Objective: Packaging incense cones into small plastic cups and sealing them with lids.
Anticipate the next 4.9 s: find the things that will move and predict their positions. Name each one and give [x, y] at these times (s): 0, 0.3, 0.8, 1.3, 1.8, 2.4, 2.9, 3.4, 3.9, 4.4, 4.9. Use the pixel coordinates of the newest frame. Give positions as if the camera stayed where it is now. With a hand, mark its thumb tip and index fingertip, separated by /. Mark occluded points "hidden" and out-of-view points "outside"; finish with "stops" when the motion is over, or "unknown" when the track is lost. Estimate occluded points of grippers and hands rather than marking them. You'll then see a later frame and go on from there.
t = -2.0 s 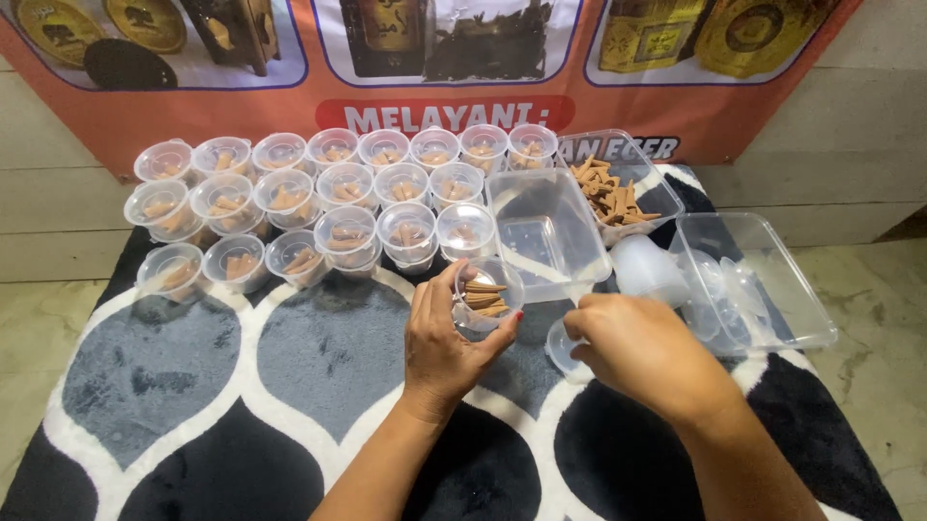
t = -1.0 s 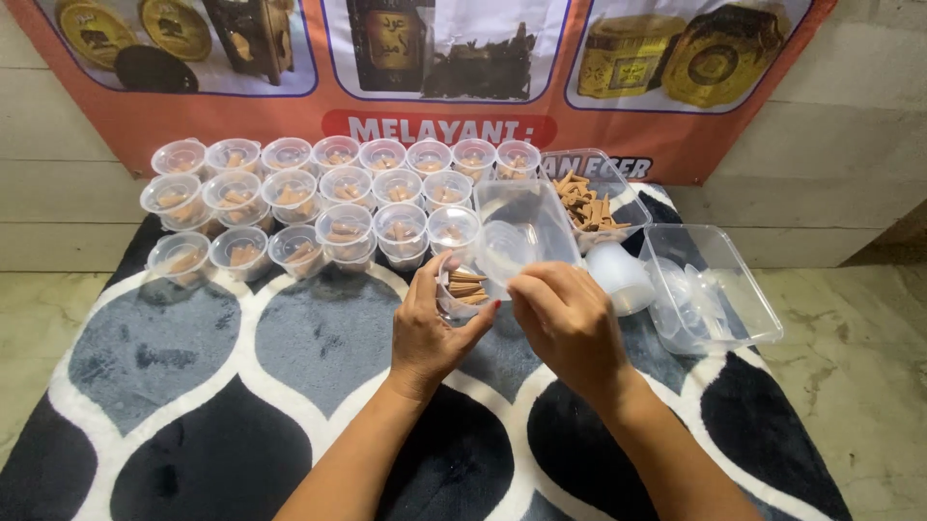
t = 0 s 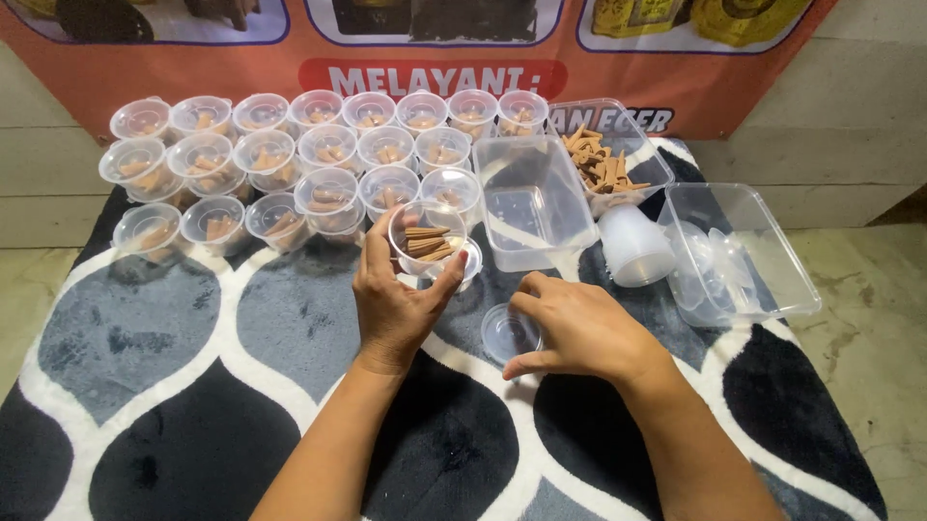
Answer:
small clear plastic cup of incense cones: [429, 242] [431, 242] [477, 269] [488, 261] [471, 258] [483, 271] [485, 271] [487, 271] [493, 257] [488, 259] [494, 271]
round clear plastic lid: [510, 333] [503, 330] [487, 260] [498, 256] [472, 254] [483, 266] [485, 266] [487, 268] [493, 254] [488, 256] [494, 268]
left hand: [467, 256]/[398, 209] [470, 257]/[406, 212] [510, 298]/[461, 230] [469, 286]/[472, 226] [468, 260]/[453, 226] [483, 270]/[464, 231] [485, 271]/[467, 234] [485, 271]/[470, 235] [487, 276]/[456, 245] [478, 275]/[453, 248] [473, 274]/[466, 250]
right hand: [509, 372]/[522, 318] [498, 368]/[511, 320] [489, 310]/[484, 257] [494, 296]/[491, 255] [494, 274]/[507, 225] [497, 261]/[494, 238] [494, 263]/[495, 248] [496, 263]/[497, 254] [509, 252]/[515, 248] [501, 261]/[513, 240] [499, 262]/[514, 238]

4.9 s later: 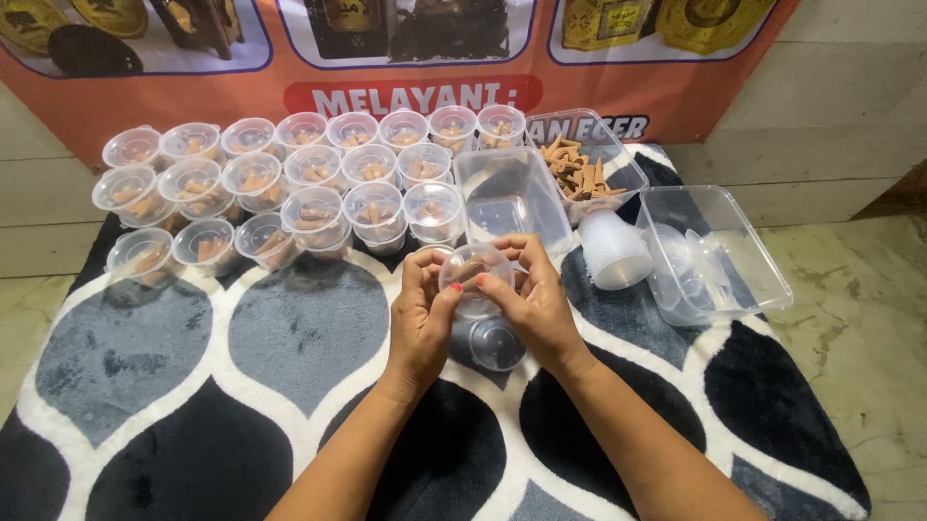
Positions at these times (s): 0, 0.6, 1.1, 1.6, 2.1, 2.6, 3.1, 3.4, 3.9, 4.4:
left hand: [455, 284]/[448, 262] [466, 293]/[441, 258] [458, 286]/[447, 264] [464, 288]/[449, 255] [466, 289]/[444, 261] [463, 284]/[450, 258] [466, 288]/[448, 262] [479, 297]/[447, 259] [463, 284]/[453, 260] [475, 293]/[448, 257]
right hand: [479, 272]/[494, 248] [489, 267]/[499, 266] [484, 269]/[495, 264] [480, 272]/[486, 261] [485, 269]/[498, 264] [487, 269]/[496, 265] [484, 268]/[494, 264] [482, 273]/[497, 266] [484, 269]/[499, 261] [498, 259]/[500, 263]

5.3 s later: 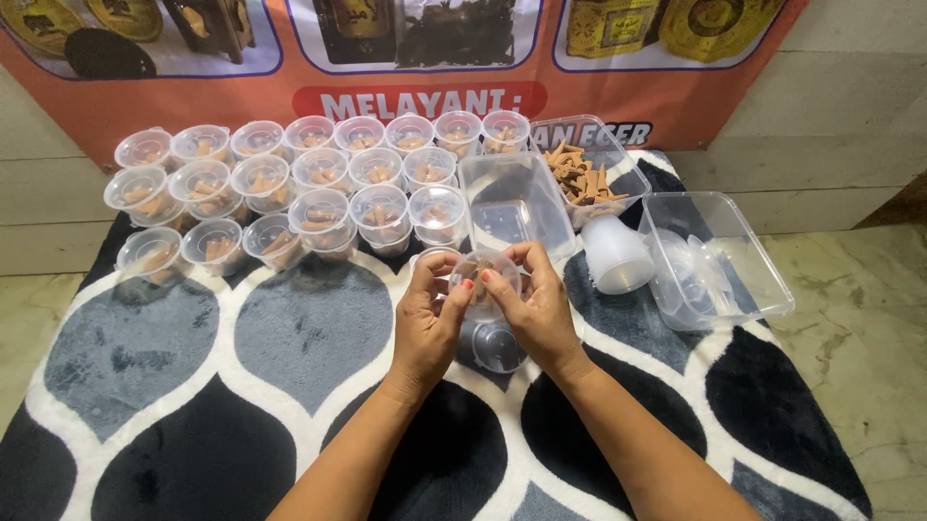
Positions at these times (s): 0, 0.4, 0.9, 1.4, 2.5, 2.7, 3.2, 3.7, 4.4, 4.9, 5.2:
small clear plastic cup of incense cones: [484, 285] [472, 281] [468, 282] [476, 286] [482, 277] [482, 286] [487, 278] [484, 285] [487, 280] [498, 283] [426, 260]
round clear plastic lid: [484, 282] [472, 278] [468, 279] [476, 284] [482, 274] [482, 283] [487, 276] [484, 282] [487, 277] [501, 280] [426, 255]
left hand: [466, 283]/[459, 263] [449, 270]/[454, 258] [445, 267]/[451, 256] [452, 273]/[463, 245] [474, 292]/[449, 264] [465, 282]/[460, 263] [477, 296]/[447, 262] [469, 286]/[459, 263] [492, 301]/[460, 259] [523, 343]/[480, 247] [456, 283]/[385, 218]
right hand: [486, 272]/[501, 263] [492, 269]/[496, 270] [480, 275]/[482, 260] [478, 277]/[483, 266] [495, 264]/[501, 266] [485, 272]/[498, 267] [493, 264]/[498, 268] [488, 266]/[500, 265] [491, 265]/[503, 269] [528, 257]/[510, 264] [510, 262]/[487, 268]

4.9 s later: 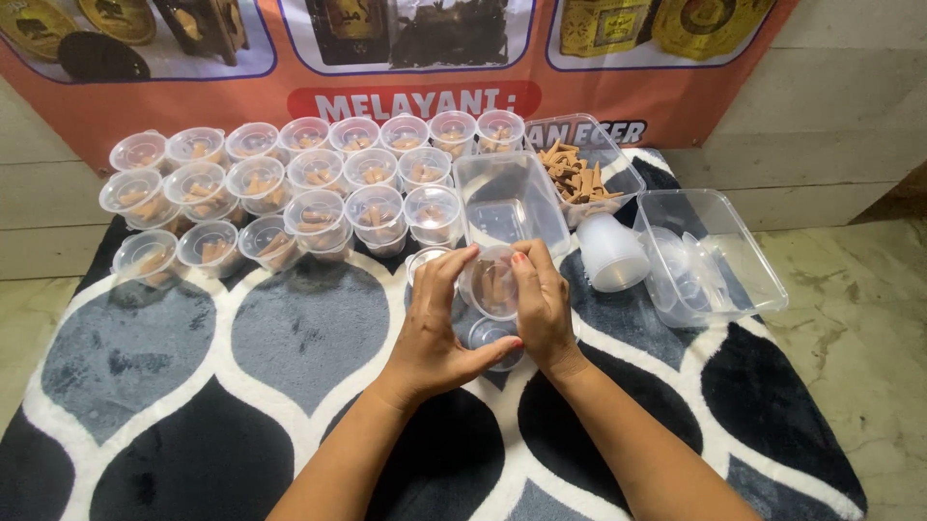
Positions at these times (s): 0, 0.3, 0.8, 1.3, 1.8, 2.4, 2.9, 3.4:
small clear plastic cup of incense cones: [492, 282] [420, 260] [242, 242] [250, 231] stops
round clear plastic lid: [495, 279] [420, 255] [240, 231] [249, 222] stops
clear rectangular tub of incense cones: [582, 171] [582, 171] [582, 171] [582, 171] [582, 171] [581, 167] [597, 151] [540, 151]
left hand: [517, 342]/[474, 246] [451, 283]/[379, 219] [280, 247]/[208, 244] [274, 241]/[213, 245] [206, 249]/[206, 241] [218, 252]/[199, 240] stops
right hand: [522, 256]/[504, 263] [504, 261]/[481, 268] [509, 256]/[487, 275] [526, 245]/[506, 266] [596, 213]/[571, 225] [586, 213]/[576, 206] [597, 186]/[600, 194] [543, 205]/[547, 214]

